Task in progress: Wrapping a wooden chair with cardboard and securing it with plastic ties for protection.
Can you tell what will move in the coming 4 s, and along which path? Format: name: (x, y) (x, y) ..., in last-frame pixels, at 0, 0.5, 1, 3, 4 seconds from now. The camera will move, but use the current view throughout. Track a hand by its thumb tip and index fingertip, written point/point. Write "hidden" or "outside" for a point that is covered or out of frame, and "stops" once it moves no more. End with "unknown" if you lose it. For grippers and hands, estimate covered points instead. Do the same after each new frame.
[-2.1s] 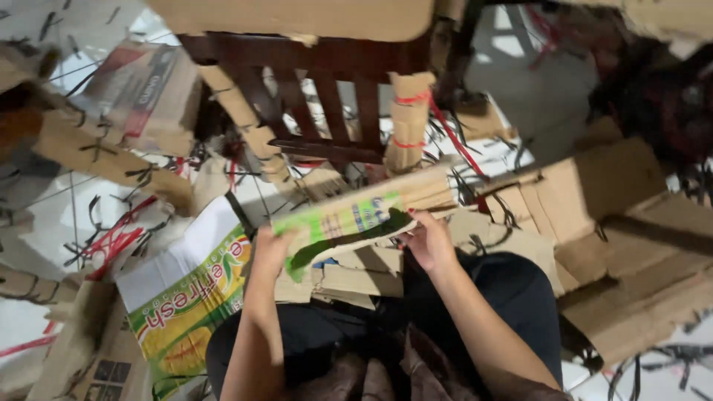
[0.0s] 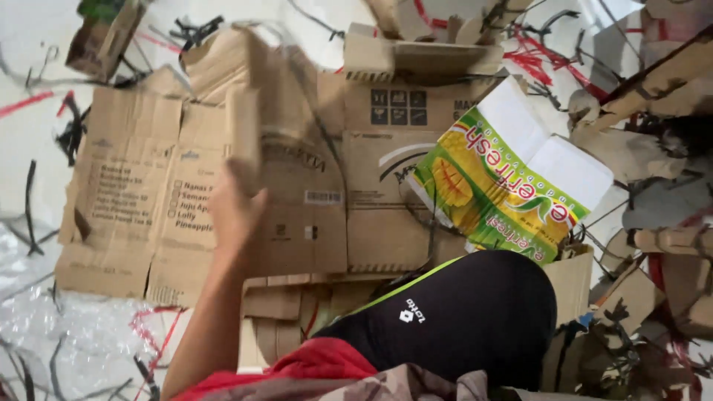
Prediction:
folded cardboard sleeve with green print: hidden hidden (560, 398) hidden outside
crumpled piece of corrugated cardboard: hidden hidden hidden (602, 212) outside
flattened brown Minyakita box: (345, 173) (341, 189) (321, 155) (383, 114) hidden
flattened green and yellow Everfresh carton: (510, 178) (510, 178) (480, 162) outside outside
left hand: (266, 192)/(240, 166) (431, 240)/(434, 226) (357, 235)/(358, 228) (587, 213)/(574, 200) outside

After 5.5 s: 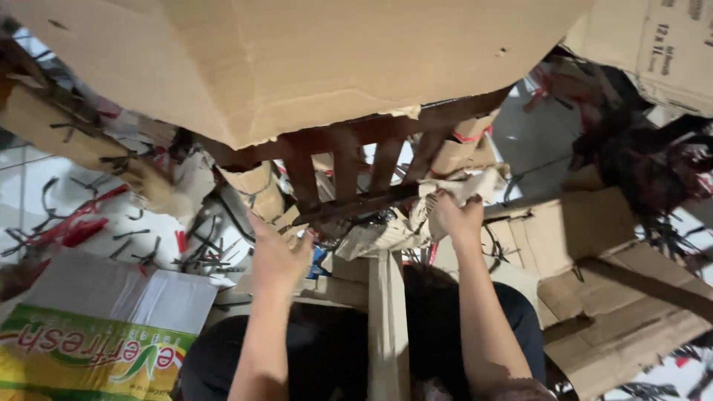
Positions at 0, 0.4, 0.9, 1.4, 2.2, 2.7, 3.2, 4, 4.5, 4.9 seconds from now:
folded cardboard sleeve with green print: (387, 317) (387, 317) (387, 317) (387, 317) (452, 305) (423, 266) (397, 242) stops
crumpled piece of corrugated cardboard: (418, 217) (451, 225) (405, 241) (404, 247) (335, 198) (341, 233) (350, 247) (378, 242) (369, 249) (377, 228)
left hand: (311, 234)/(258, 213) (395, 254)/(397, 235) (371, 248)/(365, 226) (377, 290)/(360, 229) (296, 217)/(293, 197) (295, 225)/(305, 205) (311, 250)/(332, 239) (348, 238)/(357, 227) (347, 230)/(353, 212) (374, 244)/(385, 229)
right hand: (439, 192)/(449, 192) (480, 224)/(463, 214) (430, 231)/(431, 226) (426, 254)/(430, 236) (443, 253)/(463, 232) (389, 239)/(392, 233) (502, 204)/(487, 207) (422, 229)/(409, 233) (417, 242)/(435, 240) (421, 216)/(404, 220)

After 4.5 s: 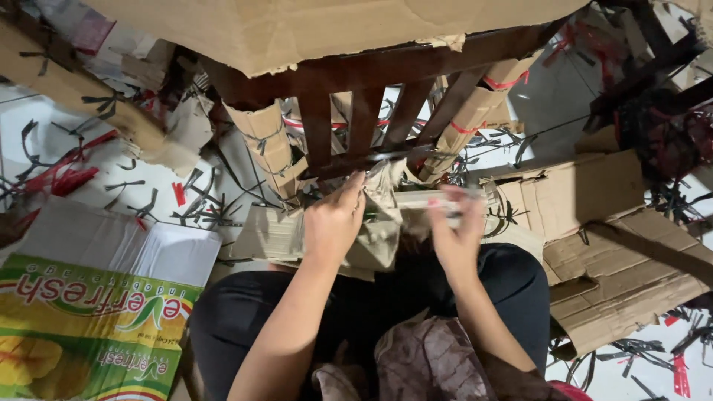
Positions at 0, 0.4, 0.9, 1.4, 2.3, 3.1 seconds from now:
crumpled piece of corrugated cardboard: (379, 212) (385, 190) (451, 185) (404, 220) (373, 189) (380, 192)
left hand: (355, 192)/(363, 173) (383, 207)/(396, 192) (421, 241)/(442, 243) (356, 217)/(363, 236) (340, 174)/(337, 179) (350, 178)/(348, 172)
right hand: (427, 205)/(446, 203) (432, 178)/(412, 183) (471, 197)/(458, 180) (467, 215)/(481, 209) (423, 177)/(424, 171) (449, 148)/(420, 147)

